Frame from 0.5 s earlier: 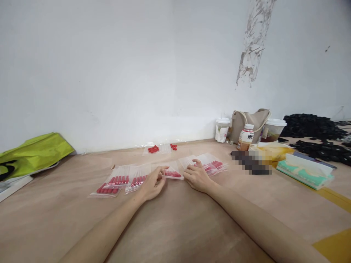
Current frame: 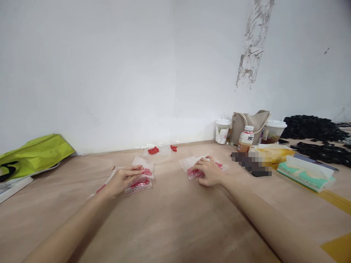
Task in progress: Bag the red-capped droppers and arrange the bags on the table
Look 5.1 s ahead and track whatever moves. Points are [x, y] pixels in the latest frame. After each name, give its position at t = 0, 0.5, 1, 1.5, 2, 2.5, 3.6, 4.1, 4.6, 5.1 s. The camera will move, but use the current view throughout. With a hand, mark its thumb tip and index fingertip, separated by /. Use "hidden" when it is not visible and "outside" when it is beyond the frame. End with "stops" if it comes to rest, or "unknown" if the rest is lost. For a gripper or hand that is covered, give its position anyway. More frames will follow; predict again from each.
clear bag of red-capped droppers: [143, 169] [126, 178] stops
clear bag of red-capped droppers: [191, 168] [187, 166] [174, 174] [173, 174] [174, 173] [172, 172] [171, 172] [171, 173] [169, 170] [123, 171]
left hand: [140, 175]/[145, 172] [133, 183]/[138, 178] [166, 183]/[166, 185] [165, 183]/[163, 186] [166, 182]/[167, 184] [167, 181]/[169, 182] [166, 180]/[168, 181] [166, 181]/[169, 181] [163, 176]/[167, 175] [116, 176]/[118, 177]
right hand: [200, 178]/[193, 171] [188, 171]/[187, 173] [181, 180]/[181, 179] [186, 177]/[187, 180] [186, 177]/[186, 180] [171, 179]/[171, 181] [172, 178]/[173, 180] [182, 176]/[182, 178] [192, 182]/[190, 177] [206, 177]/[201, 174]

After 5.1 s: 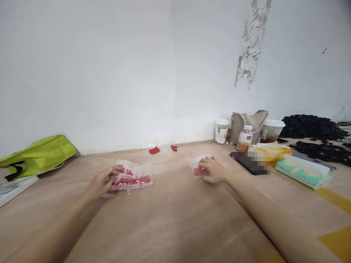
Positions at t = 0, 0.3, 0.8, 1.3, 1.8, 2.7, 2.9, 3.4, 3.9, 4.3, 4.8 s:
clear bag of red-capped droppers: [125, 170] [121, 176] stops
clear bag of red-capped droppers: [199, 167] [194, 169] [174, 174] [174, 173] [172, 173] [171, 172] [171, 171] [171, 171] [169, 171] [169, 172] [173, 171]
left hand: [119, 174]/[121, 176] [110, 186]/[116, 180] [167, 186]/[173, 179] [171, 183]/[173, 180] [167, 181]/[169, 180] [166, 181]/[170, 180] [164, 180]/[167, 180] [165, 180]/[169, 179] [171, 180]/[174, 180] [169, 181]/[172, 181] [162, 180]/[165, 180]
right hand: [205, 175]/[201, 173] [193, 175]/[192, 176] [178, 186]/[175, 173] [185, 173]/[186, 176] [187, 180]/[188, 179] [172, 178]/[172, 180] [178, 175]/[177, 176] [185, 173]/[183, 175] [176, 179]/[177, 180] [179, 178]/[177, 179] [186, 175]/[184, 177]

